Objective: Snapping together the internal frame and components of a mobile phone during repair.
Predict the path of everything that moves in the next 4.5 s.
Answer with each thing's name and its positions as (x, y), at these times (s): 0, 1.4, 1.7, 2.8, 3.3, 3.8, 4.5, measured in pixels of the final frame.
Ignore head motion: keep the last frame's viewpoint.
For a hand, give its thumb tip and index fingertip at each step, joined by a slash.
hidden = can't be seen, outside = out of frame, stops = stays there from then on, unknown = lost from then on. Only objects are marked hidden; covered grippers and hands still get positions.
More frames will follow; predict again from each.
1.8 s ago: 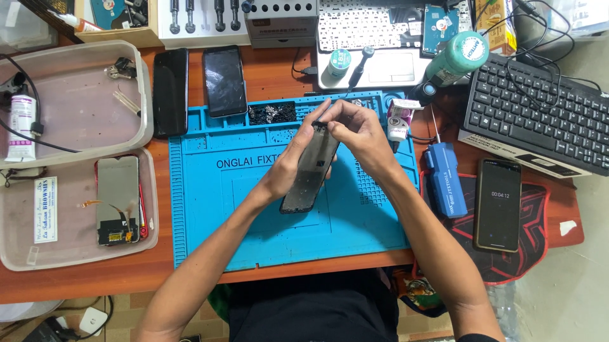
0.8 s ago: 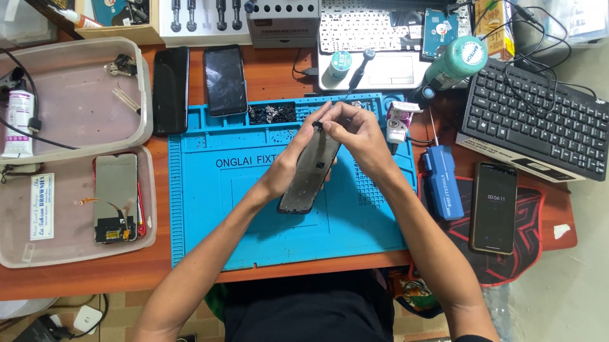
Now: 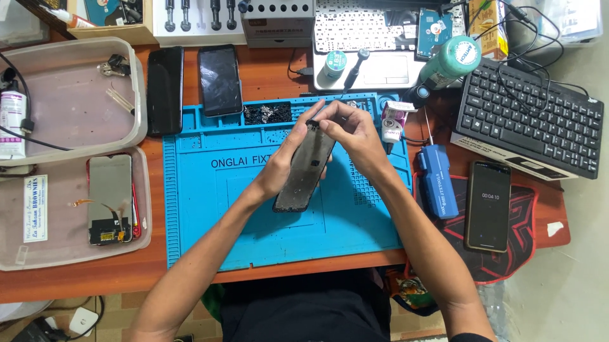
left hand: (299, 126)/(323, 102) (301, 128)/(327, 103) (299, 126)/(324, 103) (297, 125)/(323, 104) (297, 125)/(323, 104) (298, 125)/(325, 105) (296, 131)/(319, 121)
right hand: (317, 126)/(310, 126) (316, 120)/(312, 124) (314, 121)/(312, 126) (310, 120)/(306, 124) (314, 123)/(311, 124) (312, 122)/(309, 122) (308, 123)/(314, 107)

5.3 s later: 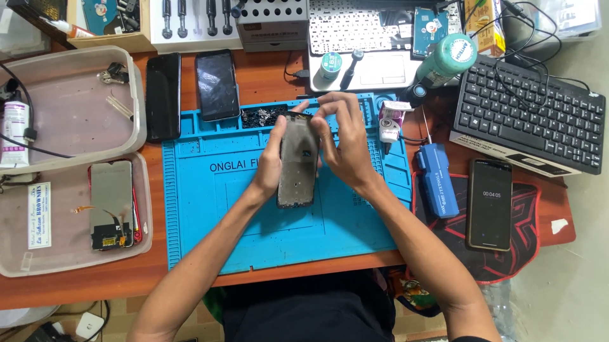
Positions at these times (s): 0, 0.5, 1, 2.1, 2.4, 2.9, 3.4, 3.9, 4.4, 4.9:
left hand: (279, 117)/(310, 103) (260, 115)/(289, 94) (262, 116)/(291, 96) (273, 120)/(301, 101) (276, 120)/(306, 102) (278, 120)/(312, 102) (290, 127)/(321, 110) stops
right hand: (313, 118)/(315, 120) (321, 107)/(331, 113) (326, 111)/(322, 110) (330, 102)/(323, 94) (323, 106)/(317, 96) (316, 116)/(303, 114) (305, 121)/(305, 130) (308, 126)/(310, 134) (307, 128)/(307, 136) (313, 127)/(306, 131)

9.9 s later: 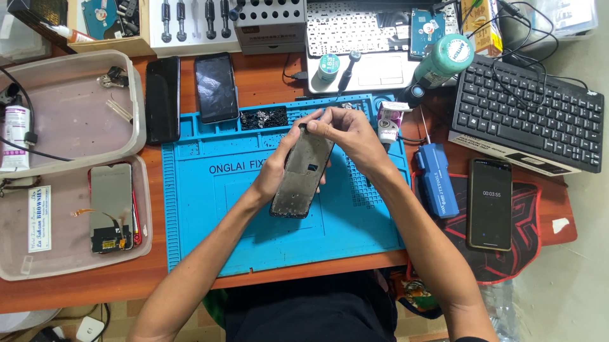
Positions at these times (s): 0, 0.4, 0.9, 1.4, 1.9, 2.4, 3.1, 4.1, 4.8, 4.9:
left hand: (291, 129)/(321, 112) (289, 126)/(319, 110) (285, 124)/(316, 108) (283, 123)/(315, 106) (281, 120)/(313, 105) (283, 121)/(314, 106) (289, 126)/(320, 110) stops
right hand: (301, 124)/(309, 136) (302, 123)/(307, 133) (307, 123)/(305, 128) (314, 121)/(305, 123) (315, 121)/(303, 119) (313, 122)/(304, 123) (303, 123)/(306, 131) (310, 124)/(311, 125) stops

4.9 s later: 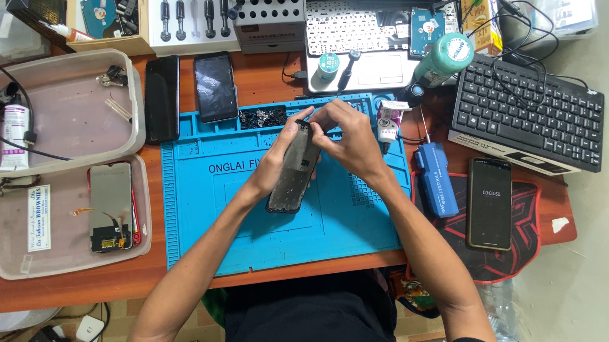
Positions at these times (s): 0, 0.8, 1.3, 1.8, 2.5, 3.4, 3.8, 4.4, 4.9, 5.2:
left hand: (289, 127)/(315, 110) (288, 127)/(314, 109) (287, 126)/(312, 107) (288, 127)/(314, 107) (282, 121)/(311, 104) (294, 133)/(322, 116) (293, 132)/(322, 115) (302, 139)/(326, 121) (305, 131)/(325, 112) (302, 132)/(325, 112)

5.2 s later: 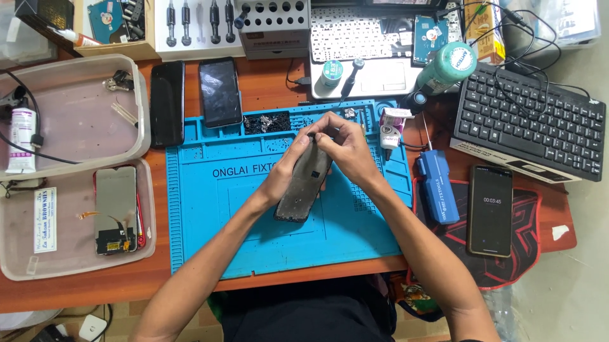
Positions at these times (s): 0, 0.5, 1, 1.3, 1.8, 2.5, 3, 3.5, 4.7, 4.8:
left hand: (306, 141)/(329, 120) (299, 139)/(326, 119) (307, 140)/(328, 116) (308, 139)/(329, 114) (299, 137)/(326, 120) (299, 136)/(331, 146) (301, 145)/(326, 140) (303, 141)/(328, 129) (310, 146)/(328, 122) (307, 145)/(325, 121)
right hand: (315, 136)/(306, 134) (308, 131)/(302, 132) (309, 131)/(303, 133) (313, 132)/(306, 134) (308, 131)/(300, 132) (311, 126)/(302, 122) (310, 133)/(307, 128) (318, 132)/(315, 130) (320, 133)/(320, 136) (320, 133)/(320, 137)

